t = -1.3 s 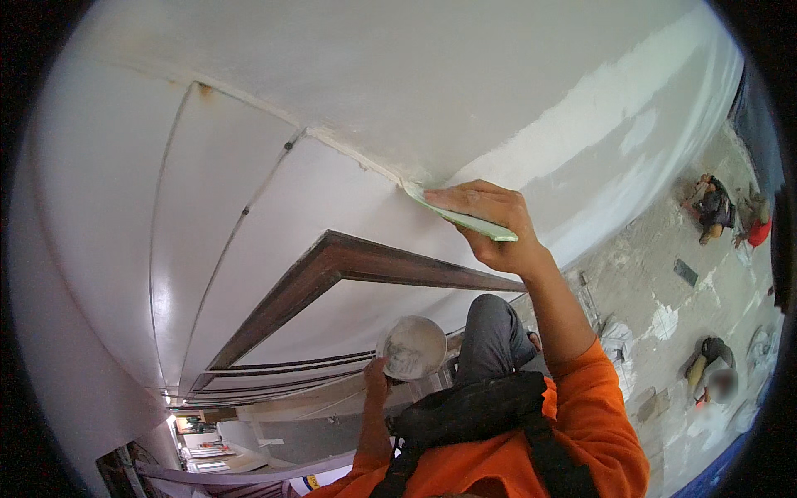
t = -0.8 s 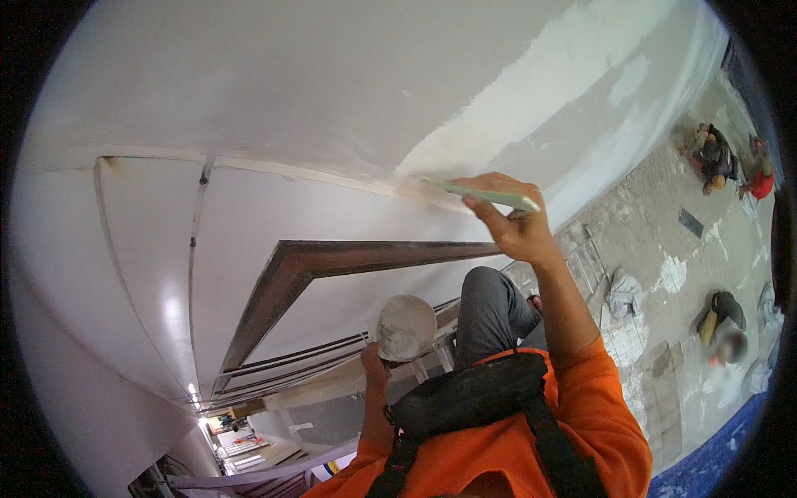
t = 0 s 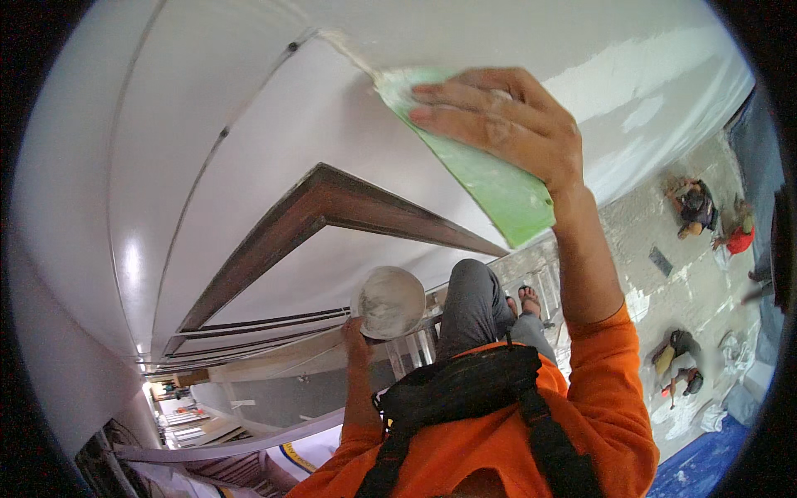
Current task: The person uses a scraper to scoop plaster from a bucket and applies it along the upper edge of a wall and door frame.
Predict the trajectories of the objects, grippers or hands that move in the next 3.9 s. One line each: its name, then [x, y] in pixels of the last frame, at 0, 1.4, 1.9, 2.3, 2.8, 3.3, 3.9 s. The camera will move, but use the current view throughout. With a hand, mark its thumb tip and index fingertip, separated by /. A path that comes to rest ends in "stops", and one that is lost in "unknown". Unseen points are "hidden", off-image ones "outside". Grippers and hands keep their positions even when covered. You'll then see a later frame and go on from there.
green plastic scraper: [471, 159] [532, 218] [530, 252] [489, 267] [472, 301] [471, 303] [472, 284]
small white plaster bucket: [390, 303] [396, 300] [429, 291] [435, 298] [449, 298] stops
left hand: [362, 320]/[364, 315] [366, 315]/[369, 311] [395, 307]/[393, 303] [407, 303]/[405, 301] [441, 277]/[430, 270] [449, 274]/[439, 270] [447, 279]/[437, 271]
right hand: [454, 147]/[423, 108] [524, 229]/[521, 211] [531, 253]/[530, 243] [484, 273]/[481, 268] [484, 298]/[460, 289] [481, 304]/[467, 299] [477, 289]/[469, 279]

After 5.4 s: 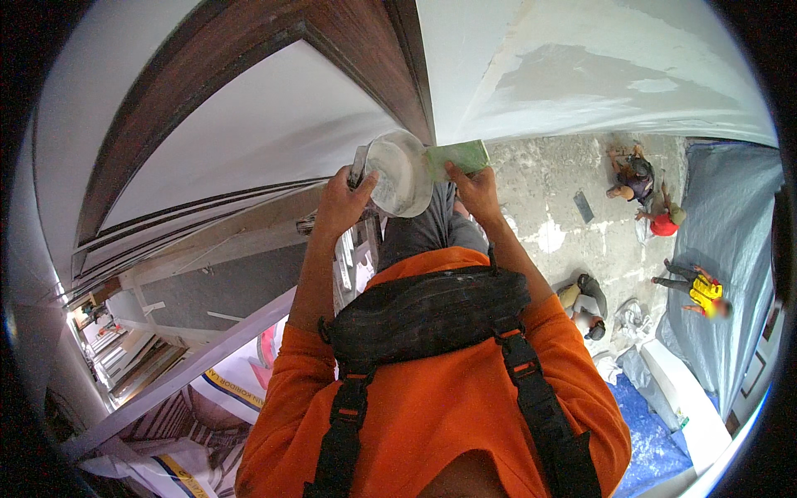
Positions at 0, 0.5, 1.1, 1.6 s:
green plastic scraper: [457, 158] [450, 178] [441, 185] [415, 185]
small white plaster bucket: [398, 174] [398, 185] [406, 197] [401, 205]
left hand: [378, 178]/[360, 175] [375, 179]/[347, 170] [396, 217]/[364, 187] [385, 224]/[357, 194]
right hand: [450, 166]/[449, 166] [446, 184]/[444, 185] [430, 196]/[434, 199] [415, 190]/[413, 191]

